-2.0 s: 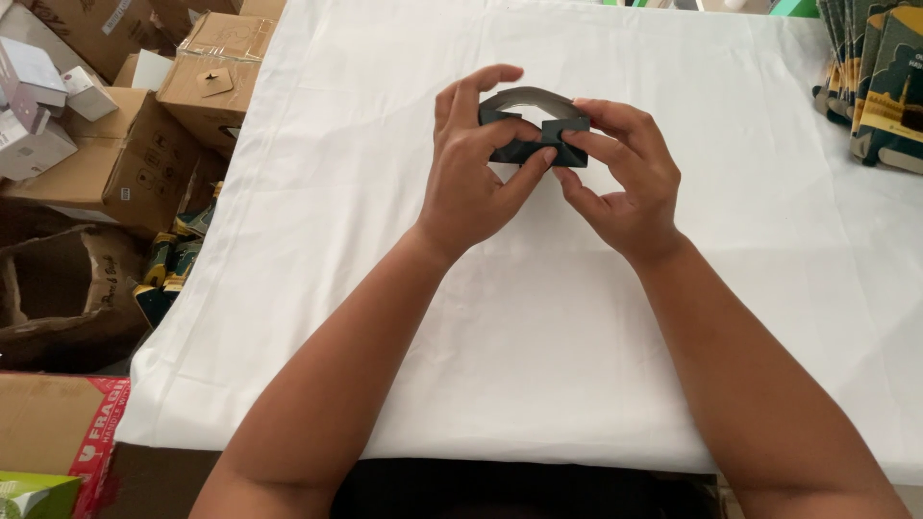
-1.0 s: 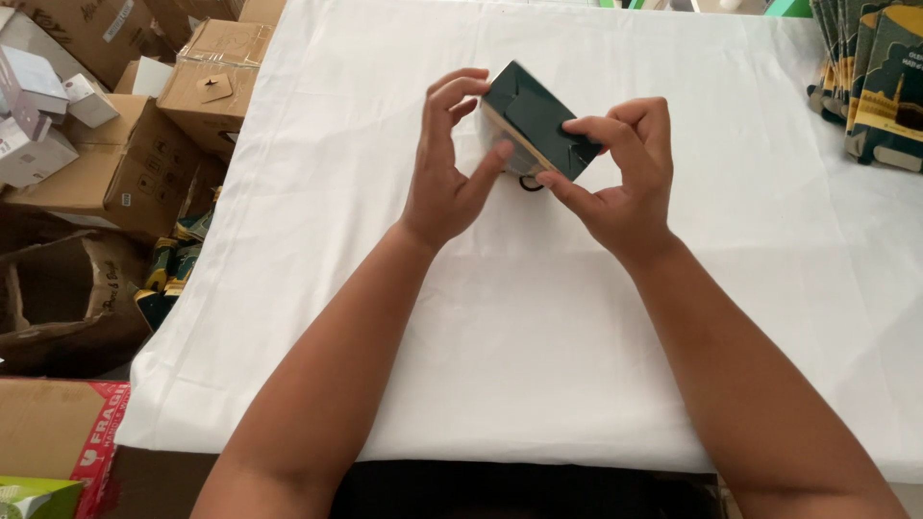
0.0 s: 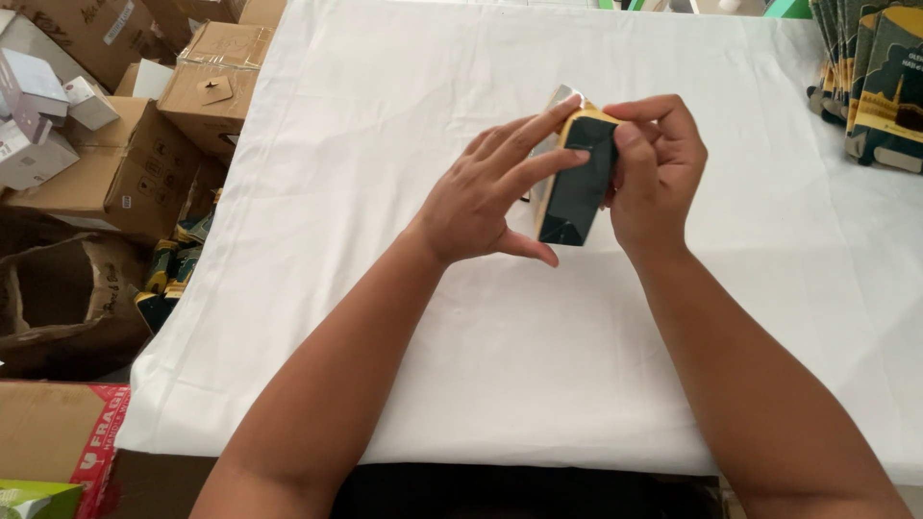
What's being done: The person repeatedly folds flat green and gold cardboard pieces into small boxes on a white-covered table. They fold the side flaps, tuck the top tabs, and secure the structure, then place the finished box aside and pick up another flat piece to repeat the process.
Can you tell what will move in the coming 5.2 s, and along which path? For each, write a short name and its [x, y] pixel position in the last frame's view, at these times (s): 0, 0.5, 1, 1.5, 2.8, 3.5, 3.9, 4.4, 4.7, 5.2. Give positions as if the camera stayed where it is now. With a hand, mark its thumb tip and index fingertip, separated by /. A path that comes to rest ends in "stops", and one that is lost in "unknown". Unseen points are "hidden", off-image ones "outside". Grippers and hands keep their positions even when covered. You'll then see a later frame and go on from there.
green and gold cardboard box: [571, 173] [575, 165] [571, 171] [562, 166] [553, 112] [550, 124] [543, 129] [543, 60] [590, 96] [530, 146]
left hand: [560, 264]/[581, 152] [570, 237]/[580, 136] [566, 239]/[575, 136] [559, 235]/[560, 136] [515, 135]/[506, 90] [506, 134]/[525, 125] [520, 143]/[526, 106] [490, 119]/[447, 60] [534, 183]/[506, 127] [551, 199]/[496, 75]
right hand: [625, 125]/[611, 122] [621, 121]/[612, 104] [575, 154]/[608, 137] [577, 142]/[614, 126] [582, 143]/[612, 95] [582, 141]/[587, 127] [575, 147]/[580, 128] [537, 161]/[536, 152] [631, 100]/[638, 77] [570, 171]/[552, 129]

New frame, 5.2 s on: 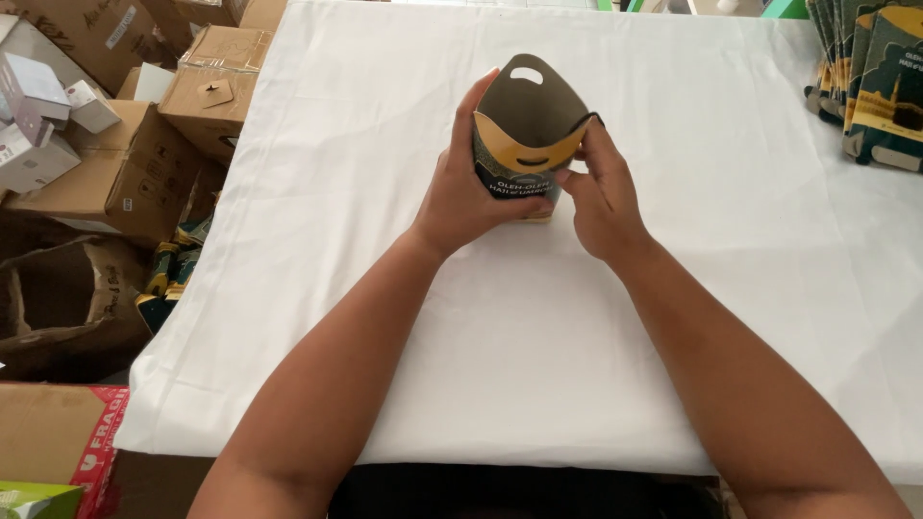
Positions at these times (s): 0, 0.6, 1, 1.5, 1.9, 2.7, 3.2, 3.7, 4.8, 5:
green and gold cardboard box: [528, 147] [556, 164] [561, 164] [540, 161] [528, 161] [534, 171] [543, 172] [535, 175] [526, 169] [532, 166]
left hand: [549, 200]/[493, 76] [561, 216]/[542, 118] [562, 217]/[544, 119] [552, 206]/[506, 104] [553, 208]/[485, 88] [512, 169]/[513, 149] [516, 166]/[520, 152] [488, 150]/[491, 152] [532, 157]/[522, 119] [525, 149]/[519, 124]
right hand: [568, 172]/[550, 130] [629, 126]/[598, 167] [588, 129]/[603, 120] [542, 71]/[582, 99] [565, 129]/[567, 135] [575, 166]/[583, 131] [561, 168]/[558, 141] [568, 162]/[602, 128] [548, 176]/[578, 115] [550, 166]/[566, 119]

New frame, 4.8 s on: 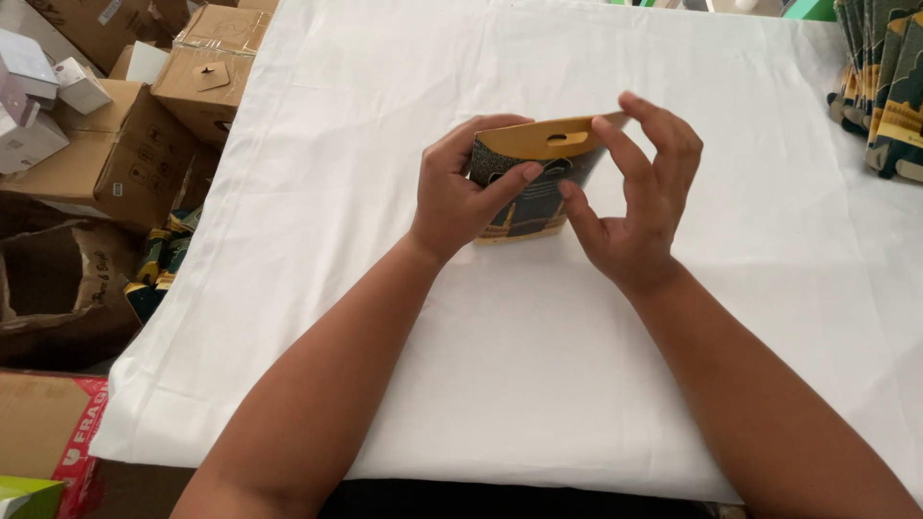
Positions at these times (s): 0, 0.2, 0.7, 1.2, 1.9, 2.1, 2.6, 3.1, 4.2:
green and gold cardboard box: [534, 176] [540, 173] [554, 154] [550, 162] [562, 172] [570, 172] [550, 171] [548, 173] [543, 148]
left hand: [540, 163]/[531, 121] [533, 154]/[528, 126] [514, 143]/[535, 129] [543, 153]/[532, 150] [535, 160]/[549, 139] [573, 201]/[556, 136] [560, 197]/[537, 149] [561, 199]/[543, 165] [507, 134]/[493, 84]
right hand: [558, 186]/[593, 121] [559, 174]/[579, 123] [562, 179]/[594, 110] [593, 156]/[569, 140] [593, 140]/[575, 153] [600, 138]/[581, 153] [588, 156]/[600, 144] [572, 165]/[575, 167] [578, 182]/[572, 185]

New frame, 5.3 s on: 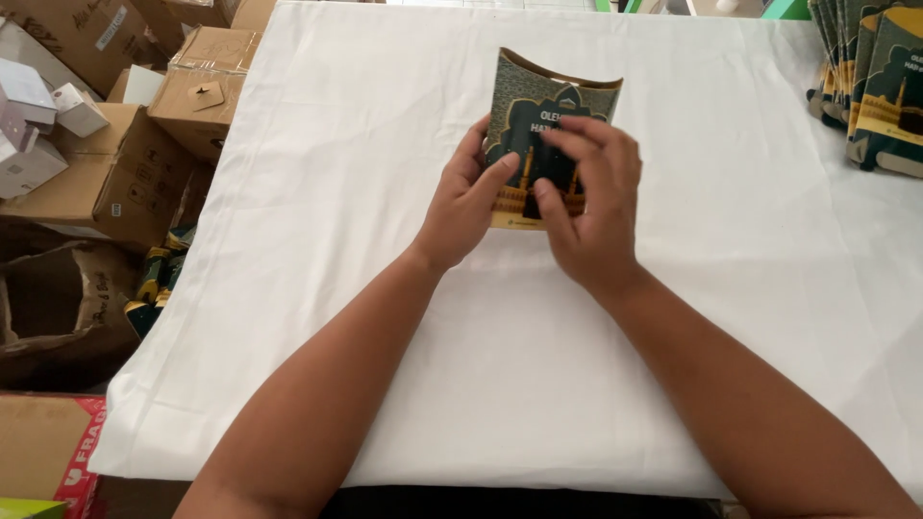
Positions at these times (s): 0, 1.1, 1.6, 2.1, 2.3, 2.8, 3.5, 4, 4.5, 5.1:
green and gold cardboard box: [548, 144] [453, 109] [29, 178] hidden hidden hidden hidden hidden hidden hidden
green and gold cardboard box: [890, 92] [890, 92] [890, 92] [890, 92] [890, 92] [890, 92] outside outside [510, 130] [518, 150]
left hand: [513, 158]/[505, 109] [438, 139]/[424, 128] [17, 198]/[15, 210] [166, 105]/[148, 84] [416, 105]/[404, 69] [531, 182]/[526, 156] [534, 173]/[524, 158] [524, 156]/[521, 149] [462, 105]/[483, 96] [465, 112]/[473, 101]
right hand: [540, 178]/[544, 135] [578, 173]/[556, 176] [579, 177]/[551, 198] [539, 213]/[524, 221] [491, 227]/[526, 239] [827, 76]/[826, 70] outside outside [563, 132]/[549, 127] [552, 147]/[544, 121]

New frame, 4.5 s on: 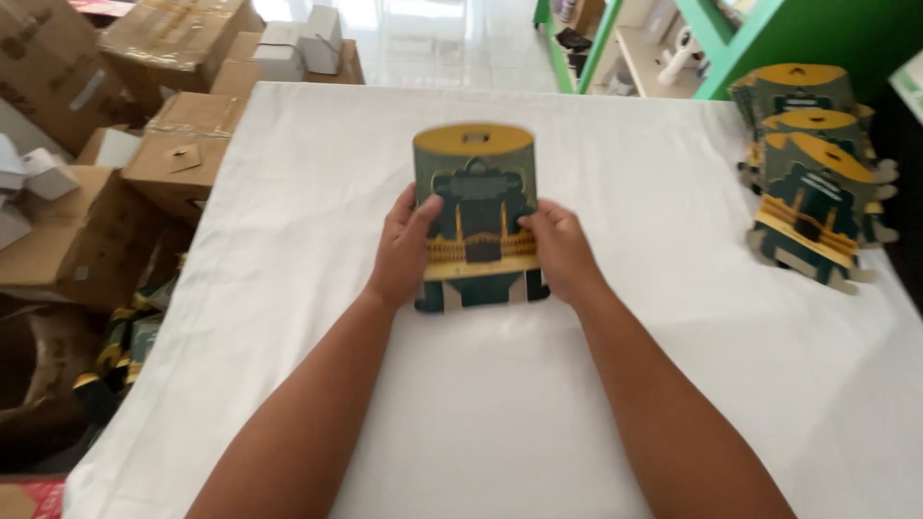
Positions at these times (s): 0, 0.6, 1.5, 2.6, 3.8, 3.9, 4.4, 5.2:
green and gold cardboard box: [477, 216] [486, 238] [492, 191] [494, 197] [497, 204] [496, 209] [497, 217] [499, 218]
left hand: [433, 195]/[452, 183] [436, 199]/[443, 185] [456, 220]/[455, 207] [481, 224]/[455, 201] [504, 244]/[454, 183] [501, 242]/[456, 188] [466, 233]/[468, 207] [449, 221]/[465, 207]
right hand: [526, 212]/[514, 207] [515, 235]/[508, 209] [530, 213]/[516, 204] [528, 222]/[517, 202] [519, 219]/[616, 166] [531, 213]/[576, 175] [516, 222]/[529, 193] [536, 211]/[528, 195]

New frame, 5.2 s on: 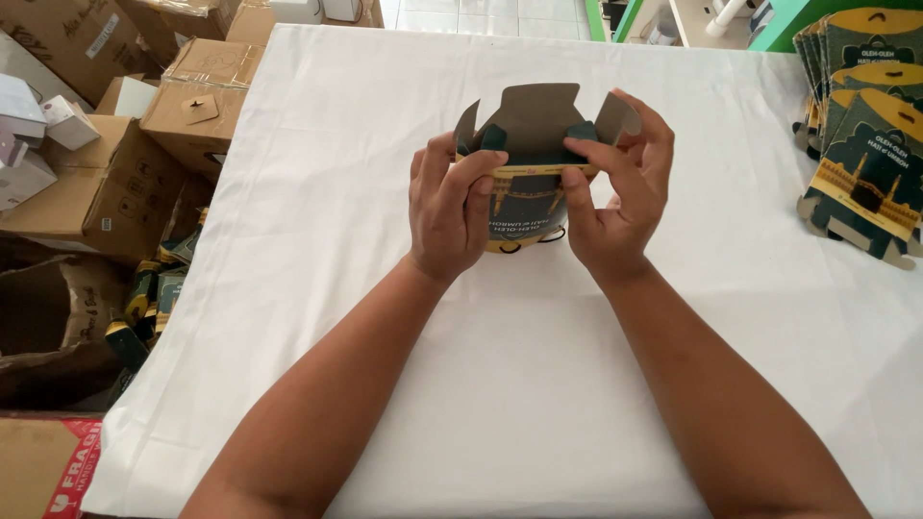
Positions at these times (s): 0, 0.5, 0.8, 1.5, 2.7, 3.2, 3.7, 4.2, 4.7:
left hand: [480, 175]/[497, 159] [474, 176]/[499, 127] [517, 234]/[525, 185] [513, 226]/[513, 192] [529, 218]/[519, 159] [545, 248]/[552, 194] [538, 239]/[545, 191] [530, 224]/[534, 180] [532, 222]/[525, 192]
right hand: [574, 165]/[565, 148] [544, 207]/[613, 144] [525, 223]/[568, 163] [530, 219]/[527, 185] [598, 147]/[571, 130] [557, 192]/[551, 170] [565, 184]/[570, 179] [554, 193]/[547, 178] [559, 190]/[559, 180]

